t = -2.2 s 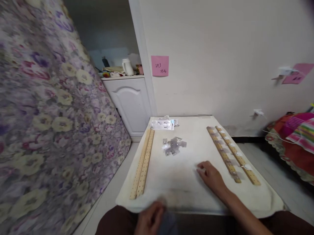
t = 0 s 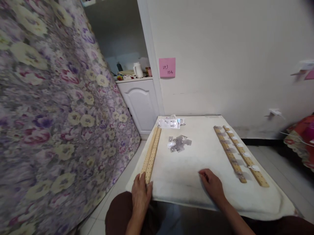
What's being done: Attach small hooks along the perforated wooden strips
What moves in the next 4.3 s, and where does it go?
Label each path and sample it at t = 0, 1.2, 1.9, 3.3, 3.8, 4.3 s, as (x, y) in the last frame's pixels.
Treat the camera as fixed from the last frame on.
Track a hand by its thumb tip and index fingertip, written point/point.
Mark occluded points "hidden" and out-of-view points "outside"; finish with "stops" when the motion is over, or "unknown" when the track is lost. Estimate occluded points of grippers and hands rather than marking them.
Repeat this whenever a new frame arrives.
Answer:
perforated wooden strip: (154, 153) (154, 153) (154, 153) (157, 150) (171, 165) (186, 181)
left hand: (149, 182)/(145, 173) (149, 183)/(145, 174) (143, 172)/(142, 170) (138, 174)/(140, 171) (142, 175)/(139, 170) (140, 176)/(138, 170)
right hand: (203, 175)/(200, 174) (203, 174)/(201, 173) (171, 165)/(169, 166) (161, 173)/(161, 160) unknown

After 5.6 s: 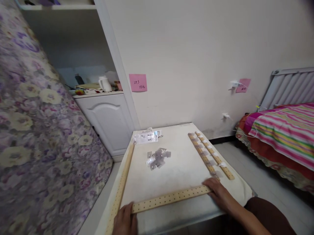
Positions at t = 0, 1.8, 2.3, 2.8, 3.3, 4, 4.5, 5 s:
clear square adhesive hook: hidden (147, 163) (145, 166) (137, 201) (140, 223) outside (135, 213) (129, 215)
right hand: (209, 192)/(202, 185) (153, 165)/(149, 162) (150, 166)/(148, 167) (148, 201)/(144, 205) (154, 208)/(151, 209) (148, 226)/(150, 225) (137, 206)/(137, 205) (133, 206)/(133, 205)

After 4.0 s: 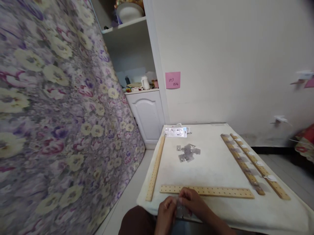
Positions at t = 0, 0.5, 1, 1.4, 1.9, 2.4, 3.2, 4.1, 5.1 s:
clear square adhesive hook: (180, 208) (168, 188) (163, 187) stops
left hand: (177, 198)/(177, 210) (163, 199)/(163, 197) (163, 195)/(162, 190) (162, 194)/(162, 191) (162, 194)/(163, 189) (161, 193)/(164, 190) (162, 194)/(165, 190) (162, 196)/(163, 188) (161, 197)/(164, 190)
right hand: (180, 201)/(181, 201) (170, 183)/(170, 182) (166, 182)/(166, 182) (167, 183)/(166, 183) (166, 183)/(166, 183) (165, 184)/(165, 183) (166, 191)/(165, 183) stops

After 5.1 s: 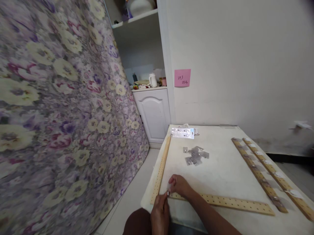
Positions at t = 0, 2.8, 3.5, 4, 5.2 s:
clear square adhesive hook: hidden (192, 173) (194, 185) (195, 189) (189, 196)
clear square adhesive hook: hidden (193, 173) (196, 183) (200, 180) (201, 172)
right hand: (170, 192)/(170, 185) (197, 180)/(198, 184) (199, 181)/(201, 186) (201, 175)/(204, 183) (197, 192)/(193, 191)

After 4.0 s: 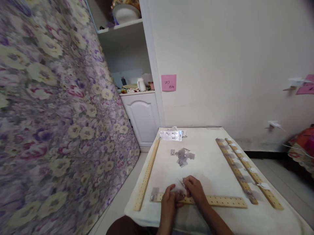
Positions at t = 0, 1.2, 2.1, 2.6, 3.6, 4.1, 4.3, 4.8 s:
clear square adhesive hook: (178, 193) (171, 200) (167, 199) (180, 208) (169, 201) (168, 199) stops
clear square adhesive hook: (183, 183) (186, 176) stops
left hand: (175, 191)/(175, 186) (173, 200)/(170, 199) (167, 203)/(171, 208) (172, 206)/(173, 217) (166, 204)/(169, 212) (166, 202)/(168, 209) stops
right hand: (184, 178)/(187, 186) (179, 196)/(176, 195) (173, 194)/(169, 193) (180, 200)/(177, 198) (172, 195)/(172, 194) (170, 192)/(170, 191) stops

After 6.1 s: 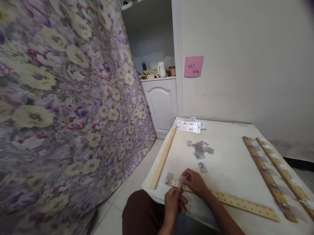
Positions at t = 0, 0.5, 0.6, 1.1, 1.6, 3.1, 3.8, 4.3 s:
perforated wooden strip: (219, 196) (219, 196) (219, 196) (219, 196) (219, 196) (217, 195) (212, 191) (210, 190)
clear square adhesive hook: (182, 182) (182, 182) (182, 182) (182, 182) (182, 182) (182, 181) (178, 176) (178, 176)
right hand: (184, 181)/(184, 177) (184, 183)/(184, 177) (184, 182)/(184, 177) (184, 182)/(184, 177) (183, 183)/(184, 176) (207, 198)/(204, 189) (203, 192)/(201, 187) (208, 170)/(206, 170)

